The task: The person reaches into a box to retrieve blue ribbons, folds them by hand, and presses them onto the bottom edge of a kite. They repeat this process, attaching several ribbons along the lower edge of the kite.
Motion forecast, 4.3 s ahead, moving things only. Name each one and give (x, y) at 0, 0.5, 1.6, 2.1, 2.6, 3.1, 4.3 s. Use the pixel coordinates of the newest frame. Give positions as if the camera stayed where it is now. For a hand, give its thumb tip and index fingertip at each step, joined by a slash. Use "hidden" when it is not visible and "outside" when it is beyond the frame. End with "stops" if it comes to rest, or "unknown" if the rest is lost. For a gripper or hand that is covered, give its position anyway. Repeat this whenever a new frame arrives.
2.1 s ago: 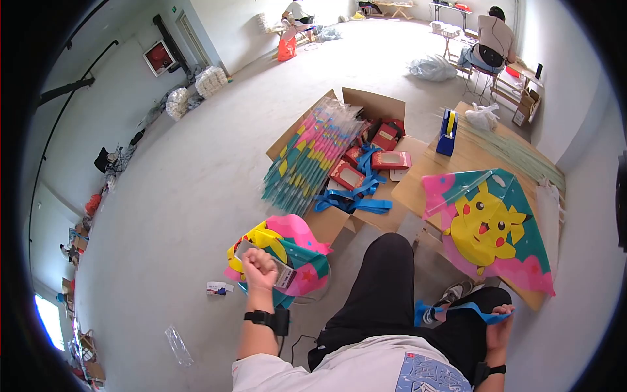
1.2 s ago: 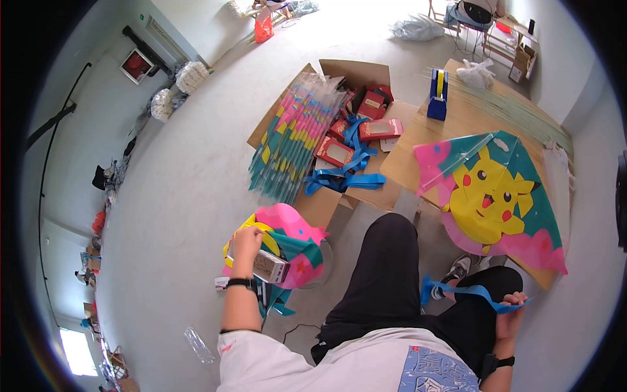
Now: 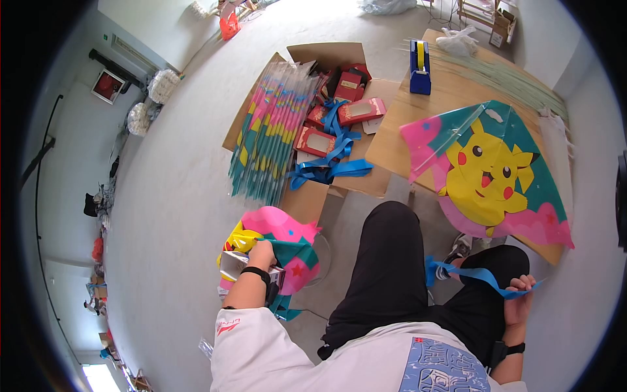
blue ribbon: (472, 272) (472, 274) (494, 277) (518, 264) (522, 257) (493, 265) (509, 292)
left hand: (273, 265)/(267, 254) (259, 249)/(256, 245) (299, 210)/(296, 201) (454, 96)/(454, 94) (457, 90)/(454, 87) (456, 157)/(453, 156) (426, 224)/(427, 213)
right hand: (535, 287)/(532, 284) (534, 288)/(531, 286) (537, 285)/(532, 285) (546, 278)/(544, 280) (547, 272)/(548, 275) (540, 276)/(536, 279) (524, 288)/(524, 288)

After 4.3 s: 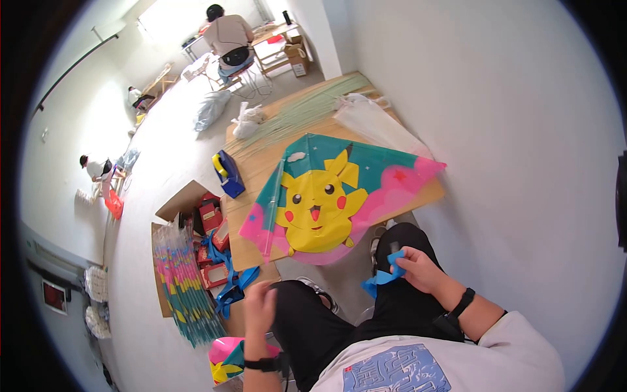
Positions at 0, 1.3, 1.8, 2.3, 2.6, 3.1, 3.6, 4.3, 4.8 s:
Pikachu kite: (317, 200) (316, 186) (312, 183) (314, 189) stops
blue ribbon: (384, 275) (374, 281) (374, 278) (367, 267) (351, 266) (338, 265) stops
left hand: (273, 291)/(269, 284) (334, 206)/(328, 186) (333, 194)/(324, 176) (336, 261)/(339, 241) (326, 252)/(325, 232) (326, 242)/(324, 240) (328, 235)/(324, 233) stops
right hand: (397, 260)/(397, 260) (380, 268)/(380, 268) (377, 264)/(377, 265) (362, 252)/(361, 253) (344, 250)/(344, 252) (334, 256)/(337, 257) (335, 253)/(338, 256) stops

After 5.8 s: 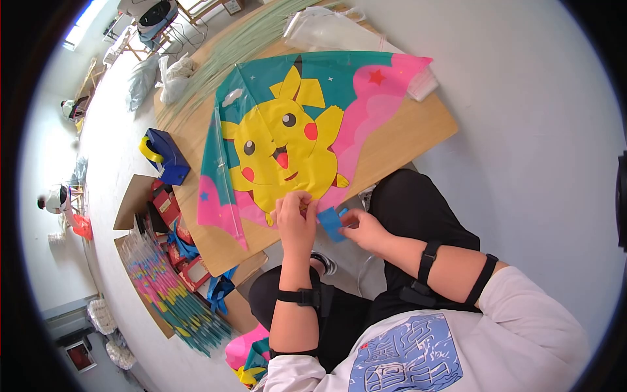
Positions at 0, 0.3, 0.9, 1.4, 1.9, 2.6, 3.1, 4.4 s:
blue ribbon: (331, 224) (335, 230) (343, 242) stops
left hand: (315, 203)/(308, 200) (312, 202)/(309, 199) (310, 249)/(315, 230) (340, 239)/(331, 215) (225, 294)/(227, 294) (236, 246)/(233, 249) (234, 248)/(233, 252) (210, 273)/(212, 275)
right hand: (336, 232)/(338, 227) (340, 243)/(323, 218) (381, 195)/(364, 167) (414, 211)/(407, 214) (403, 212)/(399, 216) (393, 203)/(390, 207) (395, 202)/(390, 206) (399, 207)/(395, 212)

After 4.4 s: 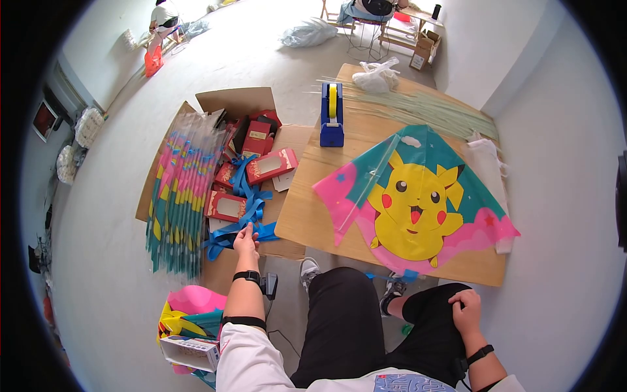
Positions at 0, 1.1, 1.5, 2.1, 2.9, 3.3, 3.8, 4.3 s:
blue ribbon: (240, 233) (196, 233) (172, 238) hidden (434, 359) (378, 351) (409, 381) (450, 378)
left hand: (251, 223)/(250, 226) (143, 221)/(146, 223) (103, 211)/(106, 211) unknown
right hand: (457, 303)/(454, 303) (459, 311)/(457, 312) (460, 314)/(457, 316) (444, 364)/(467, 319) (435, 380)/(430, 376) (451, 357)/(448, 355) (446, 374)/(446, 373) (462, 387)/(461, 380)

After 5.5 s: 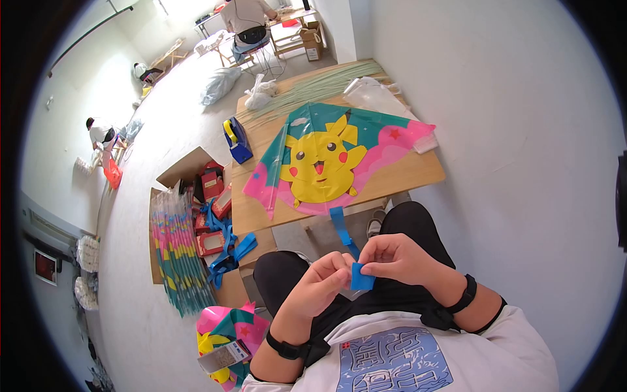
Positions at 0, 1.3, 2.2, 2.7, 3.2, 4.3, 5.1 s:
blue ribbon: (362, 277) (356, 283) (354, 264) (344, 277) (360, 290) (336, 285) (340, 286)
left hand: (343, 269)/(344, 278) (354, 271)/(356, 274) (341, 256)/(334, 253) (322, 315)/(315, 307) (333, 319)/(324, 311) (362, 282)/(357, 268) (360, 274)/(358, 265)
right hand: (364, 271)/(362, 266) (362, 281)/(358, 271) (363, 269)/(355, 258) (407, 244)/(388, 211) (419, 266)/(396, 238) (383, 284)/(384, 261) (374, 278)/(384, 275)

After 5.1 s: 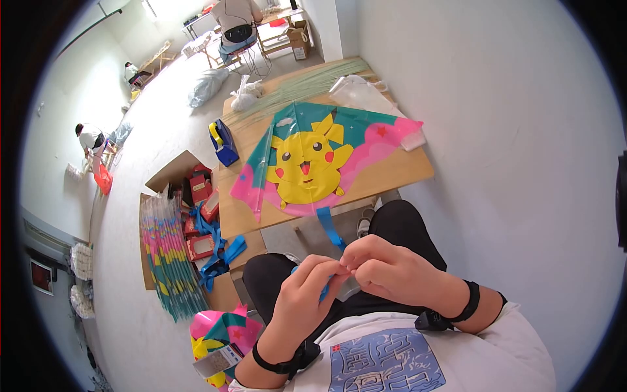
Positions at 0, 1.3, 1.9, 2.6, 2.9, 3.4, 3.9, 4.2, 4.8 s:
blue ribbon: (324, 290) (326, 294) (322, 291) (320, 286) (322, 289) (331, 287) (335, 280) (326, 281) (325, 302)
left hand: (345, 277)/(342, 269) (344, 274)/(343, 265) (341, 272)/(341, 263) (342, 275)/(339, 270) (344, 274)/(341, 268) (340, 272)/(341, 262) (339, 269)/(337, 261) (328, 270)/(327, 263) (345, 284)/(339, 285)
right hand: (359, 282)/(368, 278) (360, 283)/(370, 279) (358, 279)/(368, 275) (361, 281)/(366, 275) (359, 279)/(374, 272) (357, 272)/(364, 265) (356, 268)/(362, 260) (366, 254)/(385, 246) (376, 276)/(398, 260)

